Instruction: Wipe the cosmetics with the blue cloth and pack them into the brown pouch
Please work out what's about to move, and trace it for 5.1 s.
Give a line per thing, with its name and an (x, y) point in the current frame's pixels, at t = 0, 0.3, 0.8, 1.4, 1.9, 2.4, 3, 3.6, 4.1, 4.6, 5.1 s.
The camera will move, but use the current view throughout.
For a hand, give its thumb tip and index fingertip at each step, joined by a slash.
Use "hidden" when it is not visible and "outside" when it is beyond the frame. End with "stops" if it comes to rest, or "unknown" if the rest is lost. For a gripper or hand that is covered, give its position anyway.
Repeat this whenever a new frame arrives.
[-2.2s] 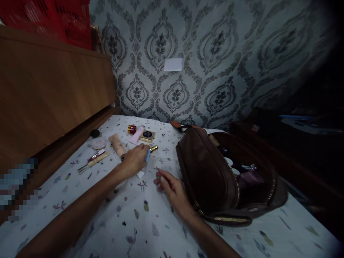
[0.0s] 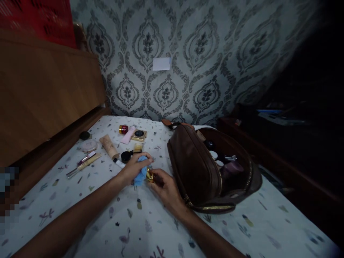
blue cloth: (141, 173) (145, 175) (149, 171) (145, 176) (144, 175) (144, 176) (150, 172) (149, 173) (145, 177) (146, 175) (149, 178)
shiny gold cosmetic tube: (149, 175) (153, 173) (154, 172) (154, 176) (154, 174) (152, 174) (161, 168) (160, 170) (157, 176) (158, 175) (164, 172)
left hand: (155, 159)/(151, 162) (155, 157)/(154, 163) (156, 168)/(160, 164) (156, 166)/(152, 168) (155, 164)/(152, 165) (155, 162)/(152, 166) (159, 178)/(161, 168) (159, 180)/(157, 172) (160, 171)/(154, 179) (160, 169)/(154, 176) (159, 167)/(156, 174)
right hand: (150, 184)/(148, 175) (150, 181)/(149, 174) (152, 180)/(150, 173) (152, 182)/(154, 177) (151, 180)/(151, 173) (150, 179)/(150, 170) (163, 166)/(161, 168) (160, 167)/(162, 171) (162, 169)/(161, 172) (163, 169)/(164, 174) (159, 175)/(163, 176)

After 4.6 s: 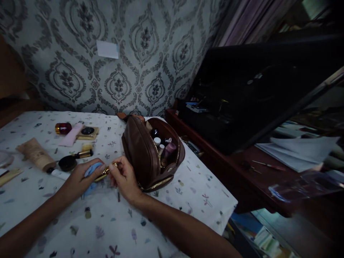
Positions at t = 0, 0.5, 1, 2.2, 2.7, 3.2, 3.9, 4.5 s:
blue cloth: (92, 176) (93, 179) (116, 197) (144, 174) stops
shiny gold cosmetic tube: (106, 172) (110, 167) (135, 162) (173, 149) (169, 153) (168, 157) stops
left hand: (107, 165)/(103, 174) (104, 163)/(103, 172) (122, 188)/(134, 178) (144, 186)/(164, 177) (143, 185)/(163, 176) (143, 188)/(163, 176) (145, 190)/(163, 176) (144, 191)/(163, 177)
right hand: (109, 164)/(114, 168) (100, 172)/(109, 172) (131, 169)/(133, 161) (176, 151)/(176, 151) (175, 154)/(171, 155) (174, 150)/(172, 153) (179, 155)/(177, 160) (181, 161)/(179, 165)

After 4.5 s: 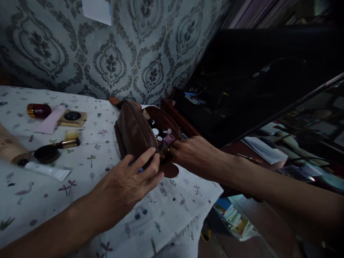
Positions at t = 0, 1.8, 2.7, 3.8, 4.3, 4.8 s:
blue cloth: (140, 170) (74, 141) (65, 170) (64, 174) (75, 173) (74, 175)
dark bottle with gold cap: (68, 143) (69, 135) (80, 171) (76, 172) (94, 178) (93, 179)
left hand: (139, 186)/(162, 172) (69, 144)/(67, 126) (72, 154)/(75, 146) (75, 153)/(78, 155) (86, 166)/(84, 170) (87, 163)/(81, 172)
right hand: (180, 155)/(177, 159) (178, 167)/(159, 161) (72, 182)/(74, 172) (71, 178)/(76, 175) (87, 159)/(89, 169) (89, 160)/(88, 165)

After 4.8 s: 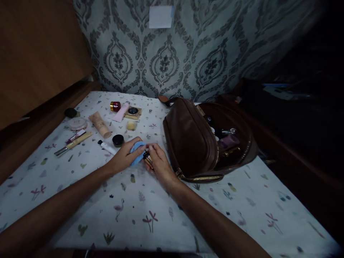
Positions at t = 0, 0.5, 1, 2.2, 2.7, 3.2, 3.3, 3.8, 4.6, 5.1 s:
blue cloth: (138, 153) (139, 150) (142, 159) (140, 156) (138, 157) (135, 159) (133, 158) (134, 152) (170, 156) (211, 209)
dark bottle with gold cap: (148, 160) (149, 154) (152, 147) (151, 150) (150, 149) (150, 150) (150, 150) (150, 147) (206, 135) (256, 144)
left hand: (147, 146)/(141, 152) (144, 143)/(145, 137) (151, 155)/(150, 144) (148, 148)/(147, 154) (149, 150)/(149, 152) (149, 154)/(149, 155) (147, 148)/(147, 154) (145, 142)/(143, 149) (193, 149)/(191, 133) (216, 209)/(219, 170)
right hand: (147, 145)/(145, 149) (149, 142)/(148, 143) (151, 142)/(153, 143) (149, 142)/(150, 148) (150, 142)/(149, 147) (153, 140)/(151, 142) (154, 140)/(151, 141) (155, 139)/(152, 140) (224, 122)/(217, 120) (267, 134)/(259, 134)

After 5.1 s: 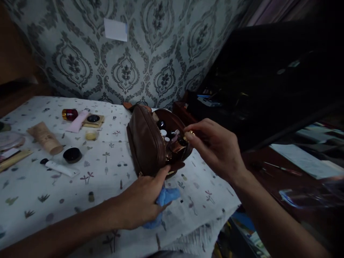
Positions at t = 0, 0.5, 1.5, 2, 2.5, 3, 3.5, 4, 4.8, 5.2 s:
blue cloth: (163, 202) (164, 199) (162, 198) (156, 212) (163, 201) stops
dark bottle with gold cap: (182, 141) (176, 150) (185, 144) (187, 183) (213, 158) (182, 150) (175, 153) stops
left hand: (165, 201)/(169, 165) (147, 206)/(170, 170) (150, 205)/(169, 170) (179, 202)/(178, 195) (173, 200)/(170, 166) (165, 201)/(169, 171) (165, 201)/(170, 171) (162, 202)/(169, 171) stops
right hand: (185, 133)/(184, 133) (177, 150)/(180, 153) (180, 144)/(182, 141) (183, 186)/(182, 173) (197, 165)/(187, 159) (187, 152)/(183, 147) (183, 153)/(176, 154) (188, 157)/(179, 158) (178, 152)/(176, 143) (181, 149)/(176, 144)

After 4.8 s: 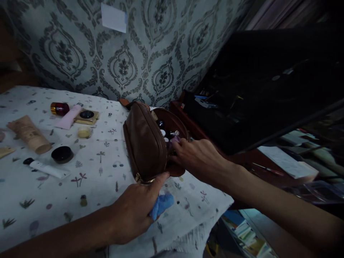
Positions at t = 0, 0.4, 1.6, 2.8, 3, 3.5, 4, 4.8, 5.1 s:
blue cloth: (161, 205) (161, 206) (160, 206) (156, 191) (156, 192) (154, 187) (144, 177) (141, 181) (107, 167)
brown leather pouch: (155, 142) (155, 142) (155, 142) (158, 143) (158, 143) (158, 143) (162, 144) stops
left hand: (158, 204)/(167, 172) (158, 206)/(167, 174) (158, 205)/(167, 173) (130, 193)/(165, 162) (132, 193)/(163, 162) (130, 182)/(169, 159) (120, 171)/(162, 156) (129, 175)/(157, 161) (93, 172)/(112, 155)
right hand: (177, 153)/(174, 144) (180, 150)/(175, 145) (180, 151)/(175, 149) (176, 133)/(173, 134) (176, 131)/(174, 131) (174, 132)/(173, 136) (173, 176)/(172, 175) (156, 172)/(155, 171) (153, 169)/(155, 167)

